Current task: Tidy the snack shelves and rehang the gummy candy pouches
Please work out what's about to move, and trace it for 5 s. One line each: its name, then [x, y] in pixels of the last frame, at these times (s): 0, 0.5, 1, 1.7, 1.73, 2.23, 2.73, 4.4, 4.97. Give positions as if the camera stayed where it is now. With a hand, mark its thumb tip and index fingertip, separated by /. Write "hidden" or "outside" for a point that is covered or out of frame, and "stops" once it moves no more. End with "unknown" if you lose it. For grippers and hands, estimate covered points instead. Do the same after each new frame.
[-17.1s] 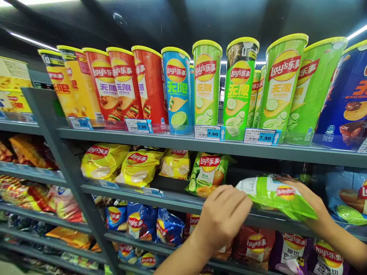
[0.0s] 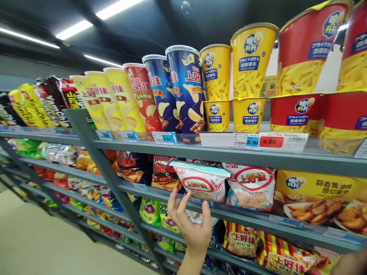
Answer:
white and red Oishi snack bag: [201, 181] [203, 176] [208, 177] [208, 175] [208, 175] [208, 175] [208, 175] hidden hidden
left hand: [204, 201]/[191, 191] [198, 190]/[190, 172] [206, 198]/[194, 177] [188, 214]/[161, 200] [185, 217]/[157, 205] outside outside [31, 217]/[37, 201] [45, 183]/[47, 171]

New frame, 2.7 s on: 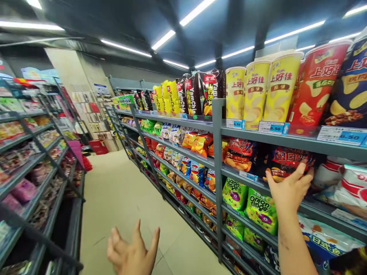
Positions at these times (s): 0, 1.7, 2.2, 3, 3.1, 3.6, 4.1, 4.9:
orange chip bag: [201, 144] [201, 144] [201, 143] [206, 146] [202, 144] [190, 138] [192, 142] [195, 142]
left hand: [155, 228]/[141, 222] [179, 179]/[184, 168] [175, 155]/[177, 147] [186, 136]/[180, 132] [186, 137]/[181, 132] [184, 139]/[183, 130] [191, 141]/[191, 135] [194, 142]/[193, 136]
right hand: [267, 171]/[303, 162] [192, 165]/[203, 154] [198, 146]/[208, 148] [206, 145]/[213, 153] [200, 144]/[211, 147] [193, 140]/[204, 140] [216, 148]/[227, 148] [202, 144]/[215, 139]

